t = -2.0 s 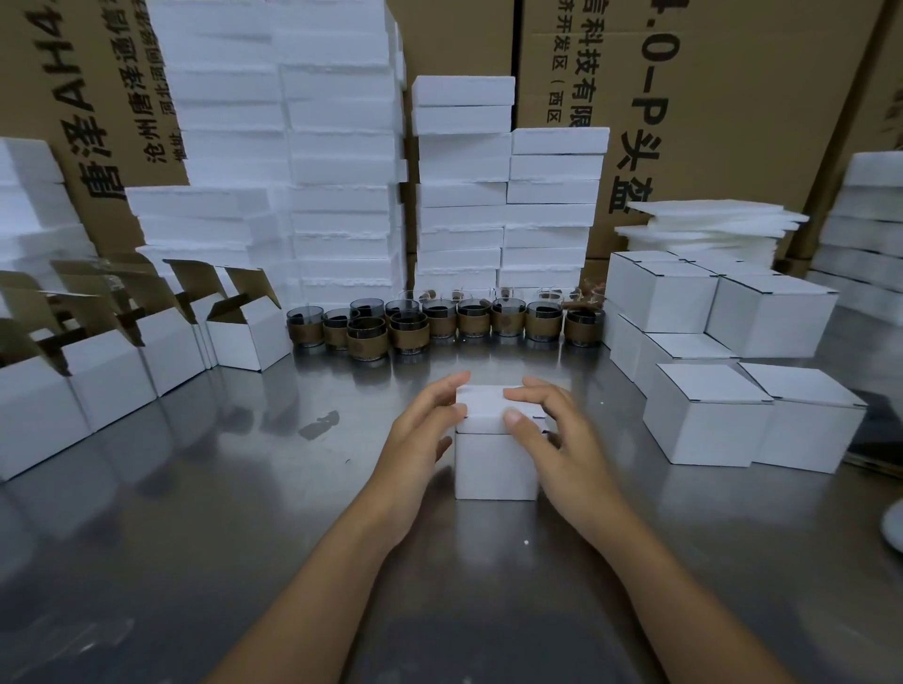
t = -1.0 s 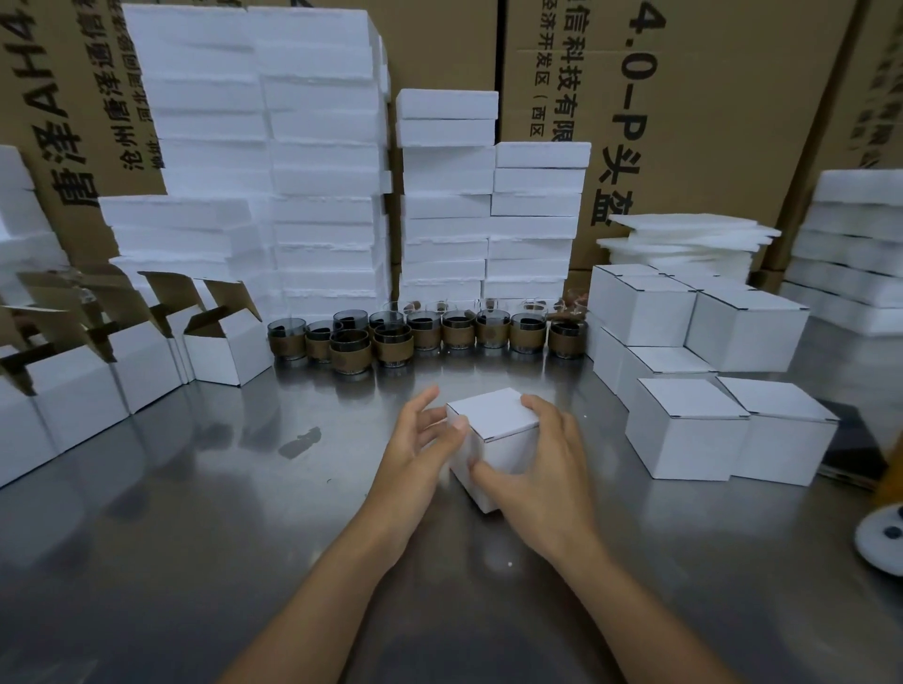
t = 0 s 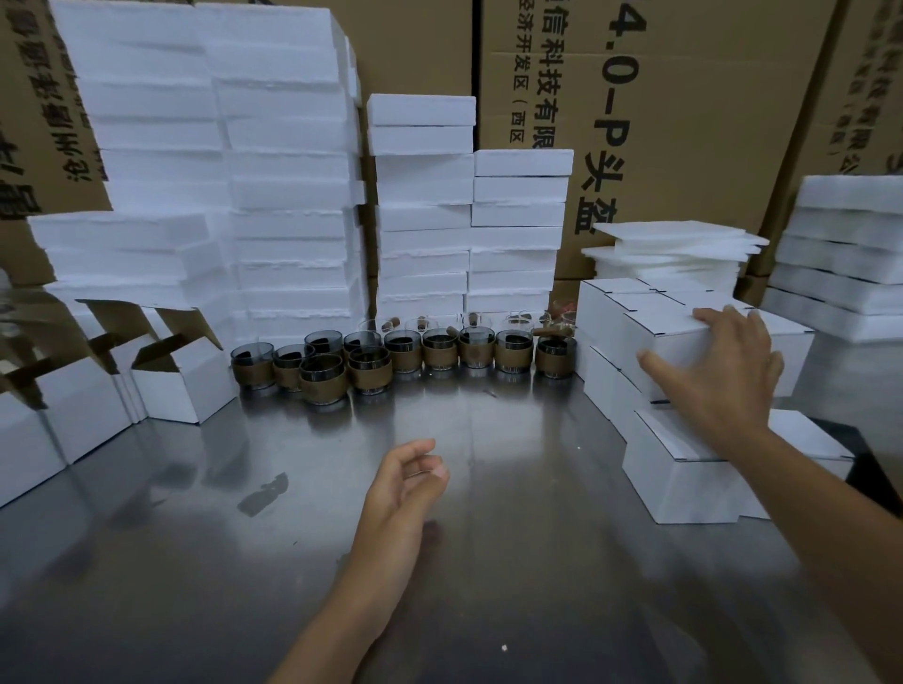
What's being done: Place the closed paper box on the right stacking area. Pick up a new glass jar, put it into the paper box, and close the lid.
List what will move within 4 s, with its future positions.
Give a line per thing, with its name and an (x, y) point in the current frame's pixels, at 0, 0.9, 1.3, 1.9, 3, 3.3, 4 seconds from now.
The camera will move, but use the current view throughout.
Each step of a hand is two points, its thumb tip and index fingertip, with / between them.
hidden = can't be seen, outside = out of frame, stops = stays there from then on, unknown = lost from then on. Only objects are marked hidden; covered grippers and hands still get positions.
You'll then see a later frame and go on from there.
white paper box: (185, 381) (185, 381) (185, 381) (182, 397) (435, 463) (419, 447) (419, 447)
left hand: (444, 463)/(443, 444) (308, 436)/(309, 422) (163, 401)/(146, 365) (178, 390)/(180, 380) (439, 447)/(433, 424) (369, 406)/(373, 367) (329, 388)/(323, 381)
right hand: (644, 352)/(696, 312) (492, 478)/(483, 477) (506, 499)/(494, 486) (494, 502)/(488, 493) (480, 468)/(477, 423) (500, 469)/(482, 435) (493, 475)/(472, 448)

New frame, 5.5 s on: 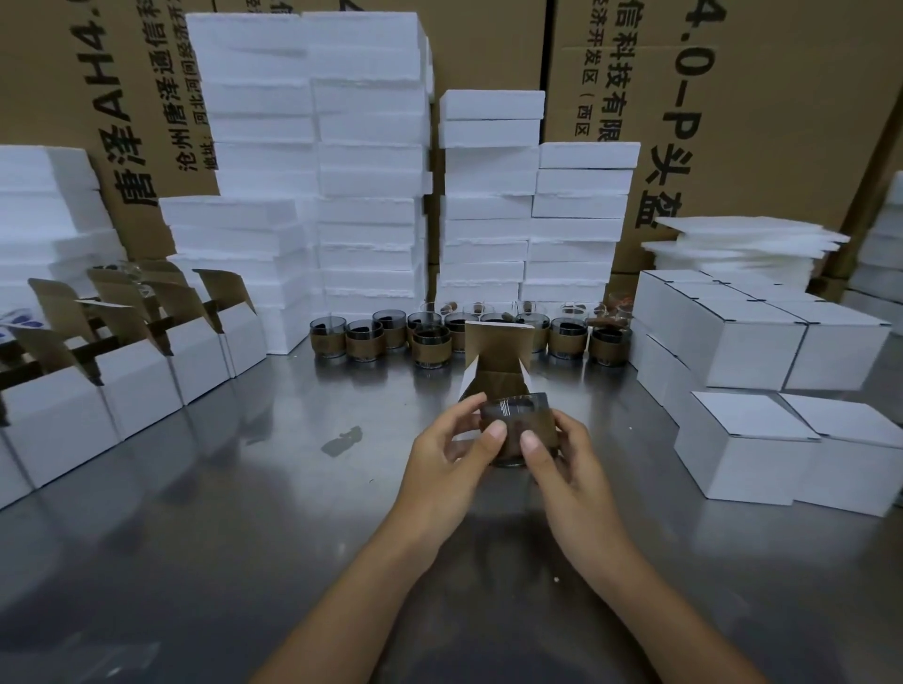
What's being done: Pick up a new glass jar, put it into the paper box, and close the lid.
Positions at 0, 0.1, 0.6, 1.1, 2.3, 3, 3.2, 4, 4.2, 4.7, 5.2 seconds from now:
white paper box: (495, 388) (495, 388) (495, 388) (495, 388) (495, 388) (495, 388) (495, 388) (495, 388) (495, 388) (493, 434) (538, 479)
glass jar with brown sleeve: (518, 427) (516, 428) (534, 426) (527, 428) (531, 425) (535, 423) (540, 420) (540, 424) (542, 411) (530, 400) (543, 394)
left hand: (504, 422)/(493, 390) (505, 423)/(493, 391) (509, 429)/(514, 389) (488, 415)/(503, 385) (504, 435)/(509, 387) (499, 422)/(508, 385) (510, 430)/(515, 385) (506, 422)/(502, 391) (485, 419)/(484, 382) (479, 432)/(480, 407) (516, 456)/(507, 454)
right hand: (524, 438)/(524, 411) (520, 439)/(523, 409) (560, 414)/(517, 421) (515, 430)/(540, 403) (493, 467)/(538, 396) (507, 443)/(557, 379) (526, 420)/(539, 390) (543, 421)/(536, 410) (530, 435)/(567, 377) (508, 431)/(557, 355) (527, 419)/(569, 354)

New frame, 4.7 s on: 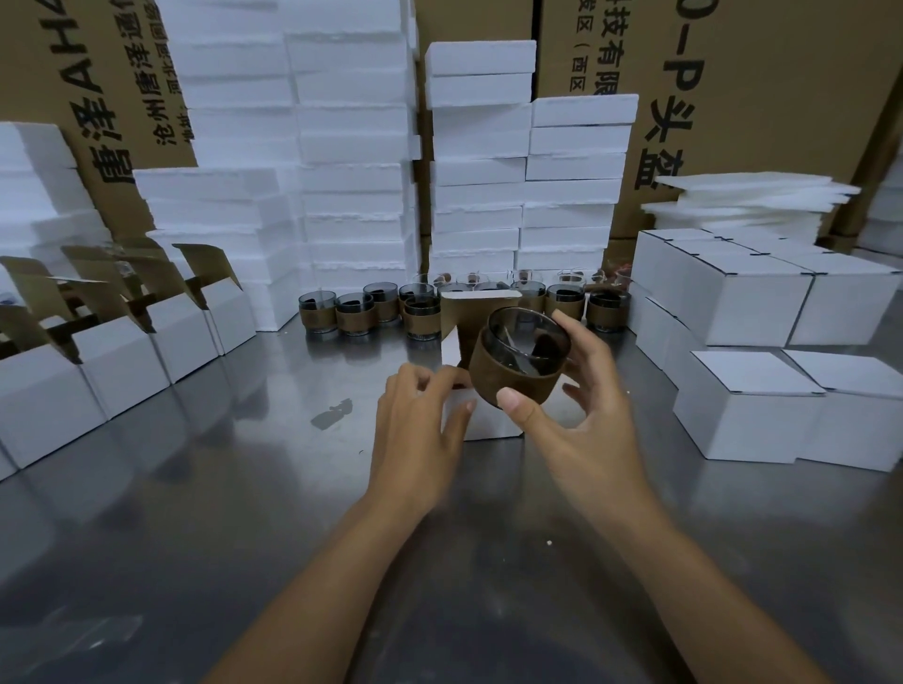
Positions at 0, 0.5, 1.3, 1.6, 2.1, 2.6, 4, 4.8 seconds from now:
white paper box: (481, 398) (528, 441) (522, 440) (522, 441) (528, 438) (518, 438) (515, 434) (550, 422)
glass jar with brown sleeve: (518, 360) (532, 353) (528, 376) (518, 397) (525, 405) hidden hidden hidden
left hand: (469, 398)/(470, 373) (507, 420)/(497, 419) (516, 417)/(494, 421) (517, 419)/(496, 420) (500, 383)/(474, 335) (493, 398)/(493, 352) (476, 402)/(491, 360) (482, 396)/(471, 367)
right hand: (494, 392)/(546, 311) (515, 380)/(559, 310) (512, 402)/(520, 400) (526, 398)/(524, 426) (549, 379)/(572, 341) (532, 391)/(536, 355) (539, 393)/(520, 388) (510, 435)/(581, 349)

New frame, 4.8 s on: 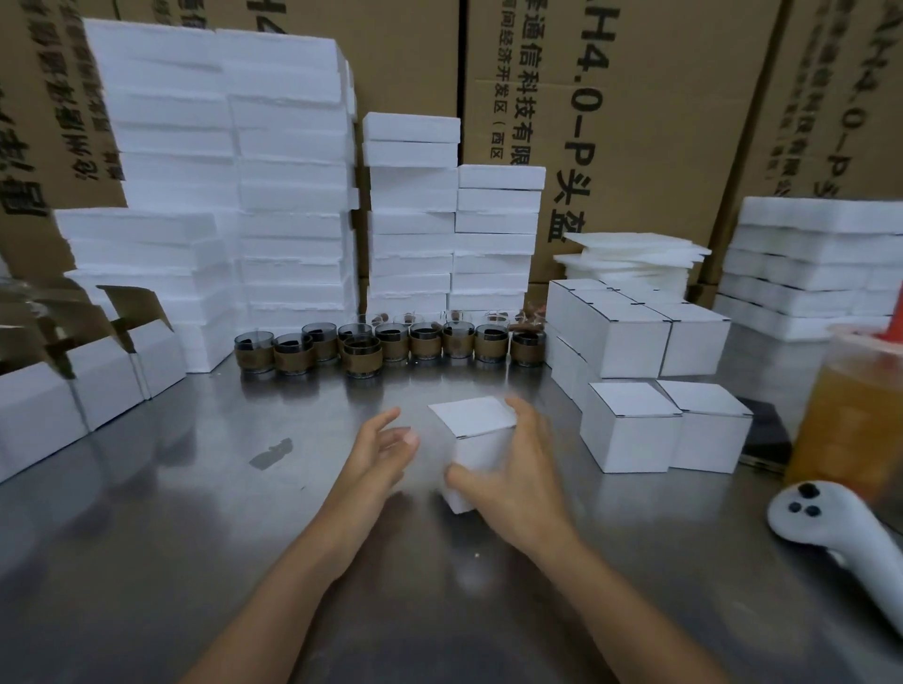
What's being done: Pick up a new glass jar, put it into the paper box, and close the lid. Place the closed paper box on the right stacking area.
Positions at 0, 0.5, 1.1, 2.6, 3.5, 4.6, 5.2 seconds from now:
white paper box: (476, 448) (723, 358) (692, 365) stops
white paper box: hidden hidden hidden outside (358, 442) (426, 446) (425, 452)
left hand: (417, 428)/(408, 403) (421, 438)/(418, 412) (425, 442)/(421, 413) outside (392, 422)/(384, 376) (402, 414)/(387, 394) (348, 358)/(347, 330)
right hand: (443, 462)/(500, 385) (685, 350)/(764, 307) (670, 368)/(744, 322) (465, 488)/(461, 491) (458, 483)/(451, 462) (433, 458)/(469, 388) (445, 470)/(457, 403)

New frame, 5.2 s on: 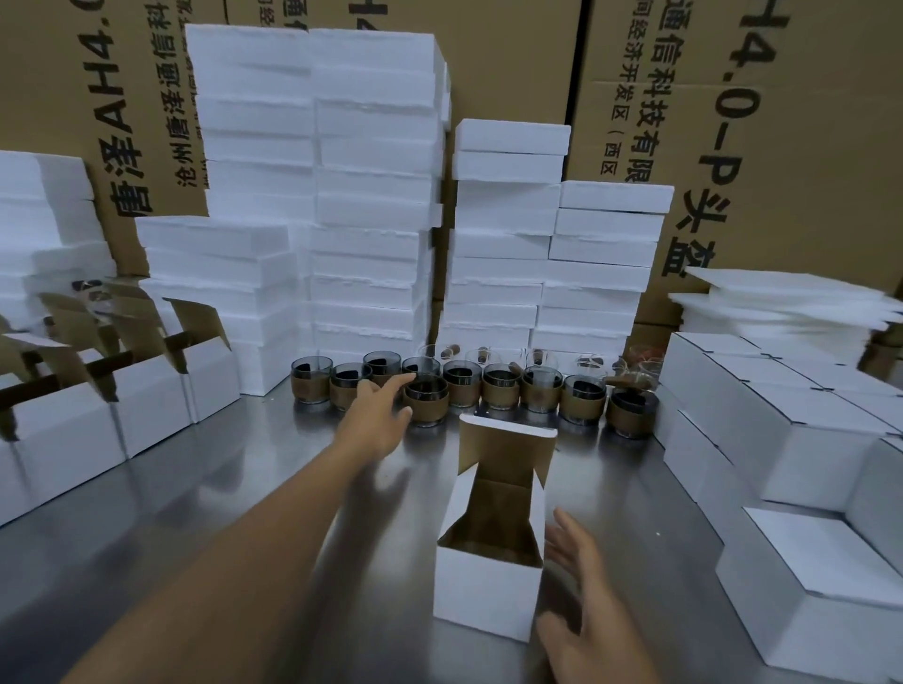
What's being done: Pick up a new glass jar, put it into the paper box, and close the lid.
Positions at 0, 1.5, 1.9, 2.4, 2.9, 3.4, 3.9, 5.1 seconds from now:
glass jar with brown sleeve: (426, 401) (494, 561) (512, 544) (551, 541) (550, 542) (545, 570) (529, 555) (545, 587)
left hand: (408, 403)/(411, 370) (511, 610)/(460, 503) (476, 571)/(488, 517) (506, 612)/(503, 520) (496, 607)/(507, 519) (508, 584)/(536, 548) (525, 648)/(497, 514) (518, 604)/(515, 532)
right hand: (515, 602)/(539, 500) (465, 664)/(526, 549) (505, 643)/(541, 521) (584, 560)/(543, 574) (580, 560)/(545, 549) (487, 630)/(580, 560) (483, 661)/(571, 551) (594, 614)/(538, 556)

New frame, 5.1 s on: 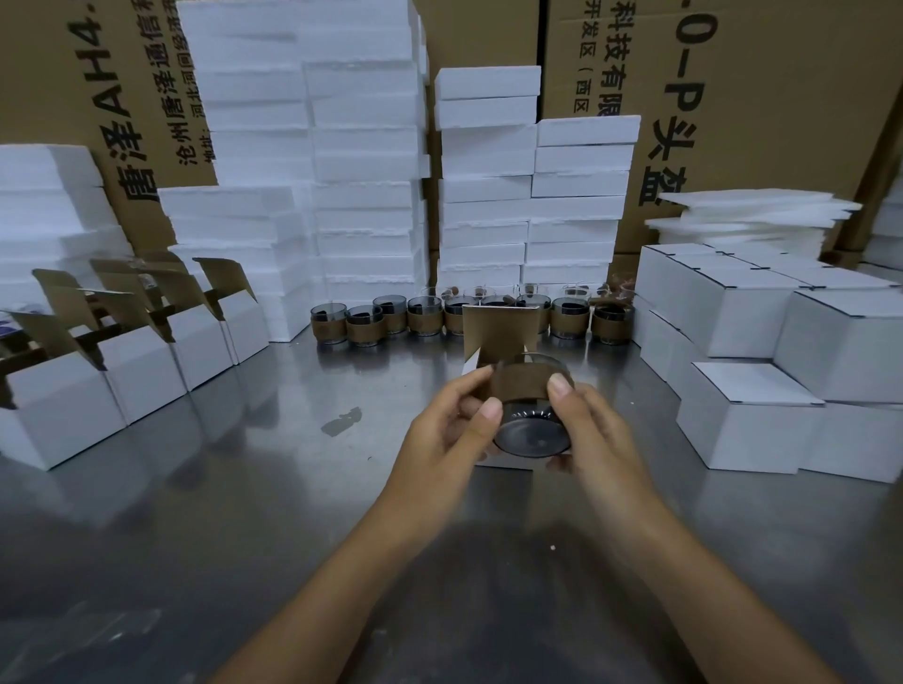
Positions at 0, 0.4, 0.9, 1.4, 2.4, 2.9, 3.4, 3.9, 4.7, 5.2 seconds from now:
white paper box: (497, 426) (497, 426) (499, 429) (503, 436) (527, 472) (524, 471) (527, 465) (523, 462) (519, 460) (515, 452)
glass jar with brown sleeve: (531, 406) (531, 415) (548, 371) (533, 375) (538, 383) (523, 414) (525, 428) hidden hidden hidden
left hand: (508, 401)/(506, 372) (497, 407)/(508, 380) (495, 420)/(499, 381) (490, 424)/(492, 399) (528, 445)/(500, 450) (527, 444)/(494, 446) (485, 387)/(481, 357) (496, 404)/(483, 350) (486, 397)/(489, 404) (488, 420)/(482, 383)
right hand: (557, 388)/(524, 386) (557, 381)/(510, 400) (529, 392)/(578, 333) (519, 406)/(564, 334) (516, 424)/(536, 402) (519, 425)/(527, 438) (585, 374)/(583, 346) (542, 414)/(551, 357) (522, 418)/(521, 398) (490, 465)/(522, 391)

